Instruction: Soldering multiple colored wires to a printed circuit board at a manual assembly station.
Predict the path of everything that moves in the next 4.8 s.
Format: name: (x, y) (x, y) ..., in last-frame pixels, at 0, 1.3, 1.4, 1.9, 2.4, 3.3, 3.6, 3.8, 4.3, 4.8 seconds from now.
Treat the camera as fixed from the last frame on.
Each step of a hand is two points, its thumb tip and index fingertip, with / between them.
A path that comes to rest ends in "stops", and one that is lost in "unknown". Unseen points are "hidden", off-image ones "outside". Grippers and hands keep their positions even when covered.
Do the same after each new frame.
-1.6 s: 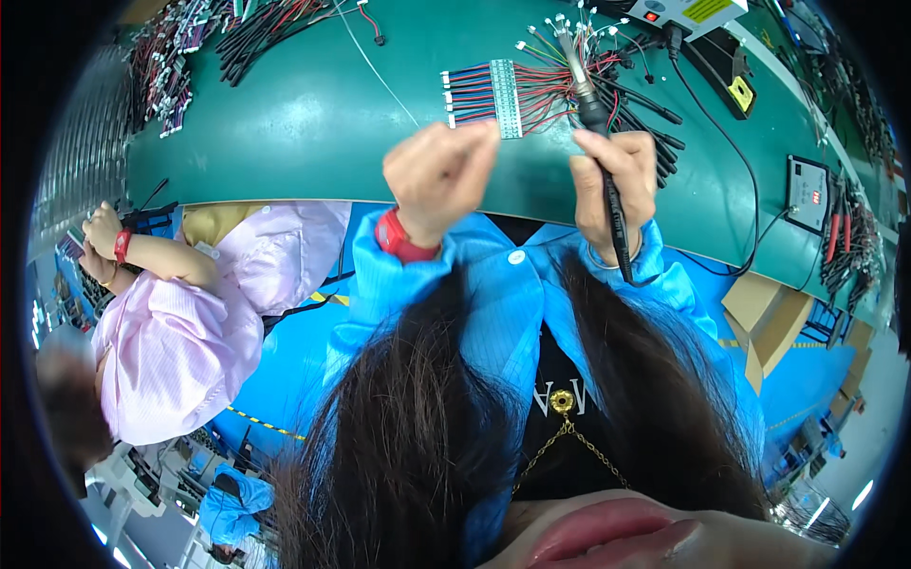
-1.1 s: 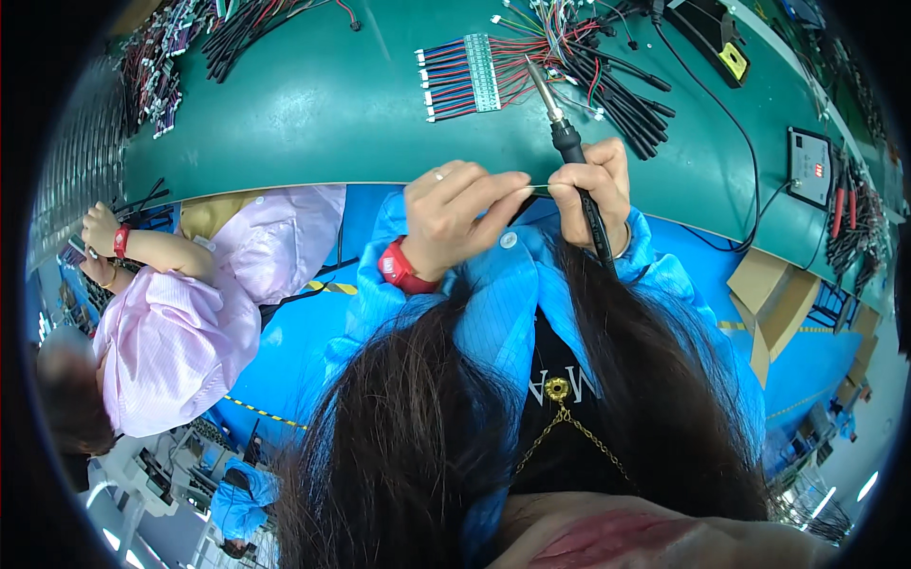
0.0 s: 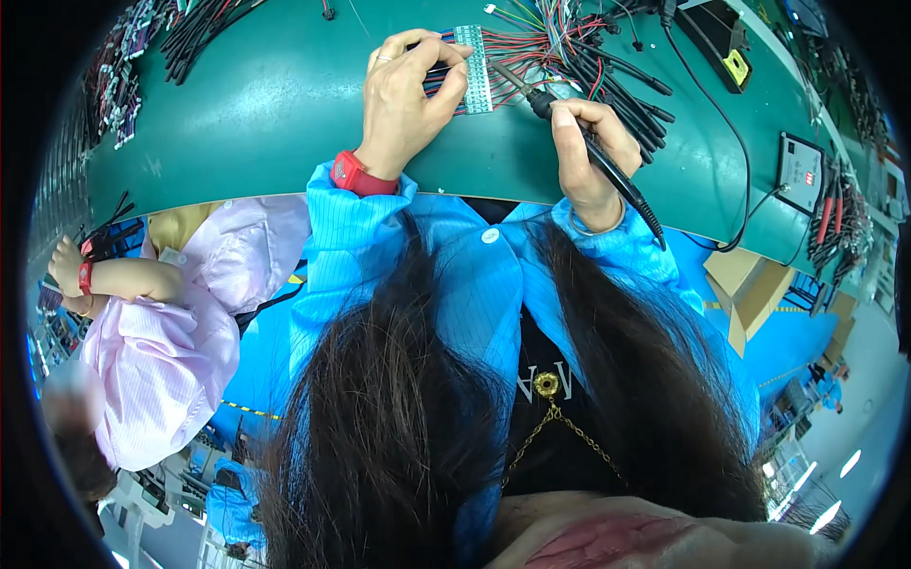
thin silver solder wire: (362, 23) (348, 35) (348, 34) (349, 35) (350, 32) (354, 29) stops

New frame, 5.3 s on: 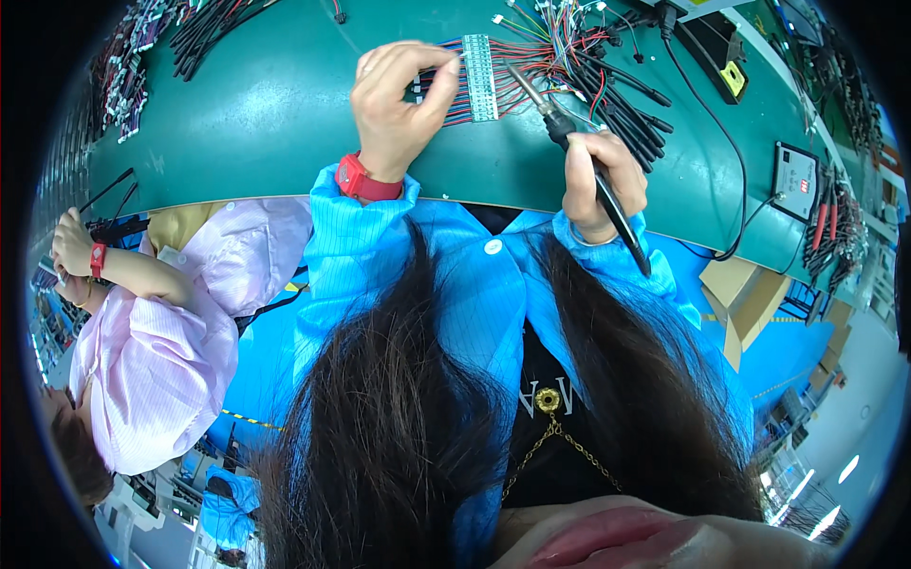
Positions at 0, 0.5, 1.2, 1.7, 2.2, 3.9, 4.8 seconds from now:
black soldering iron: (572, 142) (559, 155) (555, 150) (565, 136) stops
thin silver solder wire: (379, 28) (432, 124) (391, 84) (362, 45) (362, 55) (368, 44) (370, 44)
left hand: (451, 71)/(449, 72) (522, 198)/(527, 190) (461, 153)/(465, 143) (458, 85)/(458, 88) (464, 89)/(463, 94) (464, 81)/(463, 83) (464, 80)/(465, 75)
right hand: (566, 145)/(571, 134) (528, 186)/(537, 174) (536, 168)/(540, 163) (559, 135)/(560, 129) (561, 135)/(562, 128) (562, 127)/(564, 122) (559, 124)/(562, 121)

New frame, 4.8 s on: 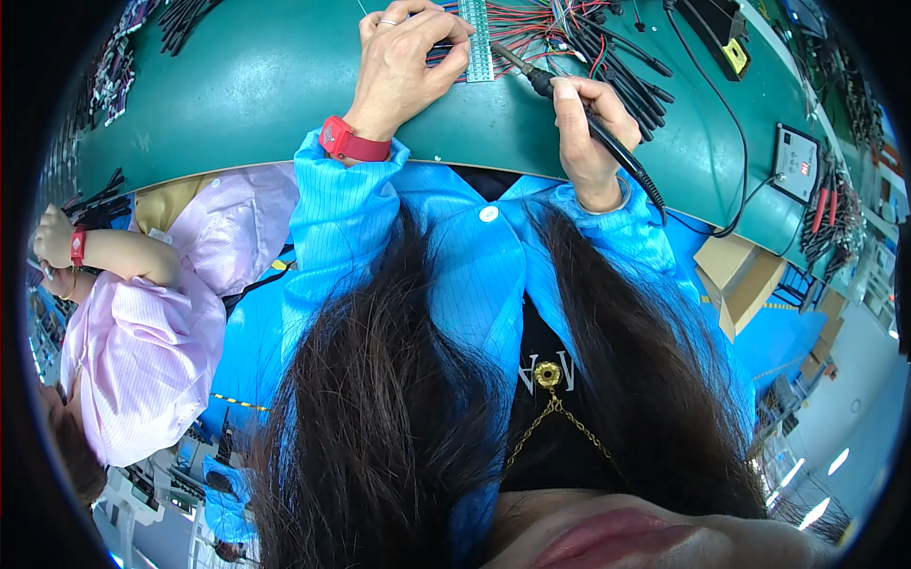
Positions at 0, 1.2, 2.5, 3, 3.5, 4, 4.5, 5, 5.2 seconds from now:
black soldering iron: (564, 98) (566, 103) (573, 104) (569, 100) (568, 101) (565, 102) (593, 102) (532, 125) (543, 125)
thin silver solder wire: (362, 9) (366, 6) (369, 9) (364, 8) (361, 9) (356, 9) (348, 18) outside outside
left hand: (458, 44)/(459, 38) (466, 43)/(462, 45) (466, 52)/(467, 51) (465, 48)/(463, 47) (463, 48)/(461, 46) (468, 45)/(464, 45) (453, 59)/(450, 54) (493, 158)/(494, 156) (507, 162)/(508, 157)
right hand: (556, 87)/(560, 84) (558, 96)/(565, 92) (562, 92)/(560, 90) (557, 88)/(557, 85) (554, 86)/(555, 84) (554, 88)/(554, 85) (567, 114)/(580, 101) (507, 146)/(509, 133) (514, 148)/(520, 142)

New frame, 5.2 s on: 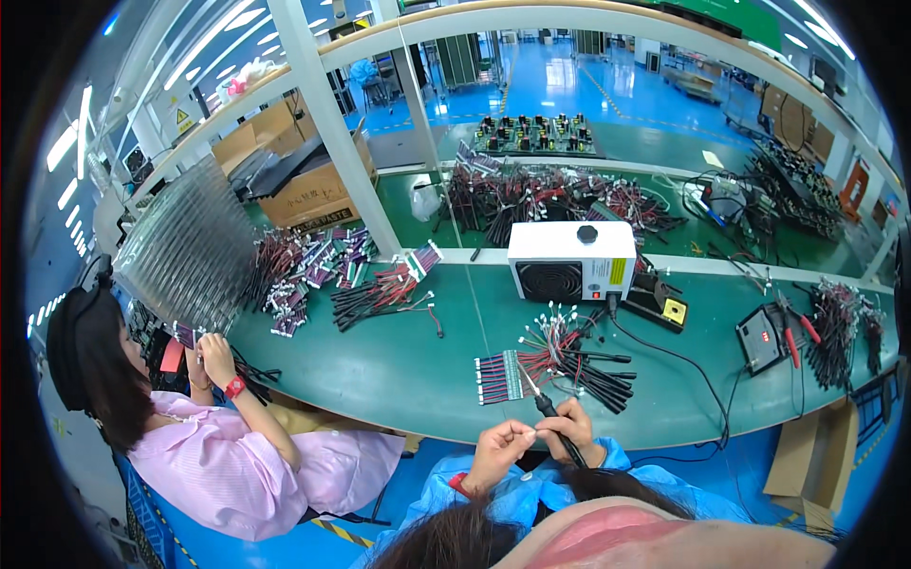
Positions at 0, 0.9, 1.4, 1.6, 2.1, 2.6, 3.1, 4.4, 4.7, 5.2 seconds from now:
black soldering iron: (549, 414) (548, 439) (549, 418) (562, 404) (566, 401) (565, 403) (562, 401) stops
thin silver solder wire: (465, 277) (436, 320) (472, 374) (454, 356) (464, 352) hidden hidden hidden hidden hidden
left hand: (531, 438)/(532, 435) (514, 471)/(514, 469) (504, 435)/(504, 425) (488, 395)/(488, 391) (502, 384)/(500, 384) stops
right hand: (535, 430)/(537, 425) (533, 450)/(539, 450) (537, 432)/(539, 428) (550, 418)/(554, 409) (558, 406)/(563, 393) (560, 405)/(562, 395) (556, 402)/(559, 395) stops

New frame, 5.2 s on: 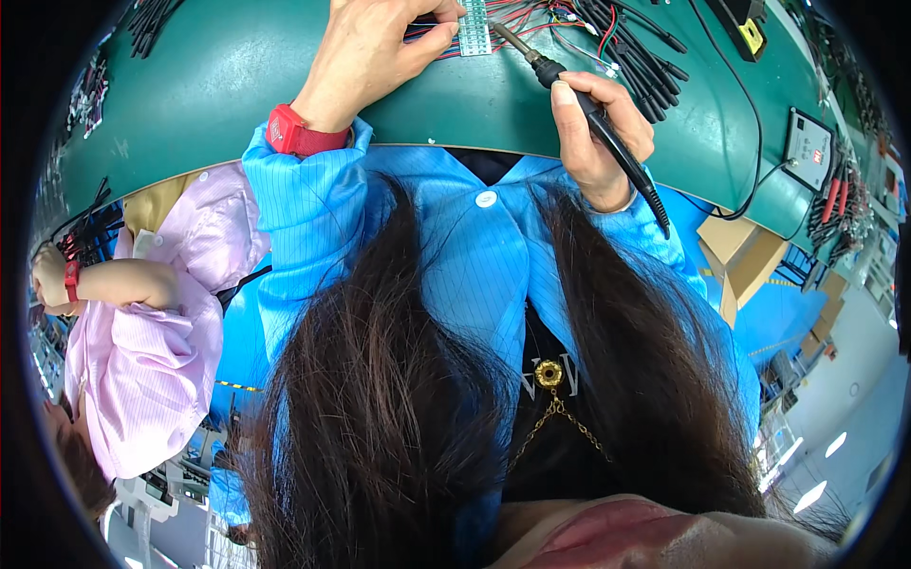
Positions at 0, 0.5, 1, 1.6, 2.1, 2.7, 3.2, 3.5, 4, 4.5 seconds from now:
black soldering iron: (571, 92) (572, 86) (577, 96) (573, 92) (573, 90) (575, 95) (576, 91) (578, 104) (751, 121) (796, 85)
left hand: (451, 33)/(451, 28) (448, 34)/(447, 32) (448, 44)/(445, 39) (447, 43)/(446, 39) (444, 42)/(443, 38) (449, 47)/(448, 48) unknown
right hand: (561, 89)/(567, 76) (560, 88)/(566, 74) (564, 99)/(573, 84) (561, 94)/(567, 80) (562, 92)/(569, 78) (565, 96)/(571, 82) (561, 95)/(569, 79) (564, 108)/(573, 92) (744, 130)/(757, 122) (795, 78)/(800, 69)

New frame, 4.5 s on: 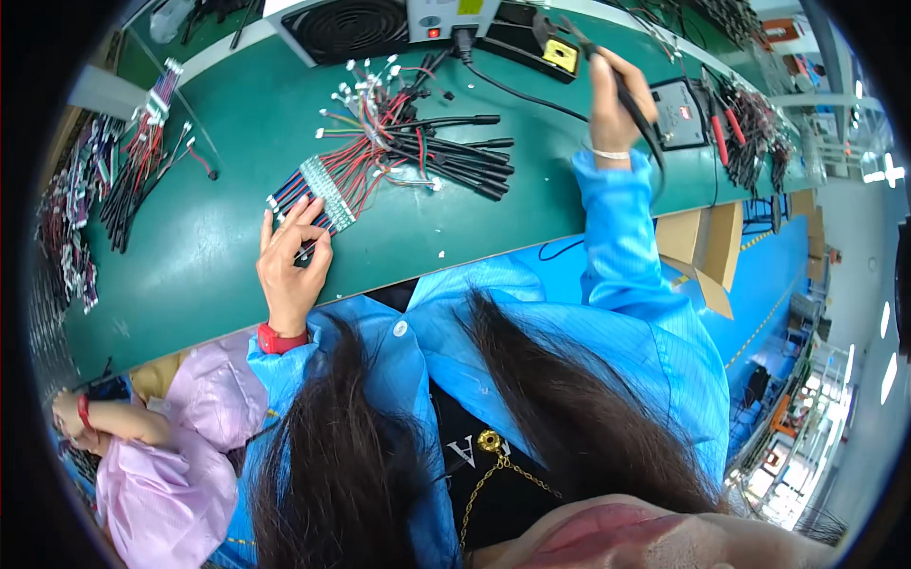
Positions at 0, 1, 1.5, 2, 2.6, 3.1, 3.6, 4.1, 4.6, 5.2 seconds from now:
black soldering iron: (605, 68) (435, 211) (429, 215) (425, 206) (431, 213) (422, 210) stops
left hand: (324, 239)/(324, 240) (342, 232)/(341, 240) unknown
right hand: (600, 63)/(601, 50) (430, 212)/(426, 200) (425, 216)/(419, 203) (422, 210)/(415, 195) (424, 215)/(421, 204) (415, 210)/(411, 197) stops

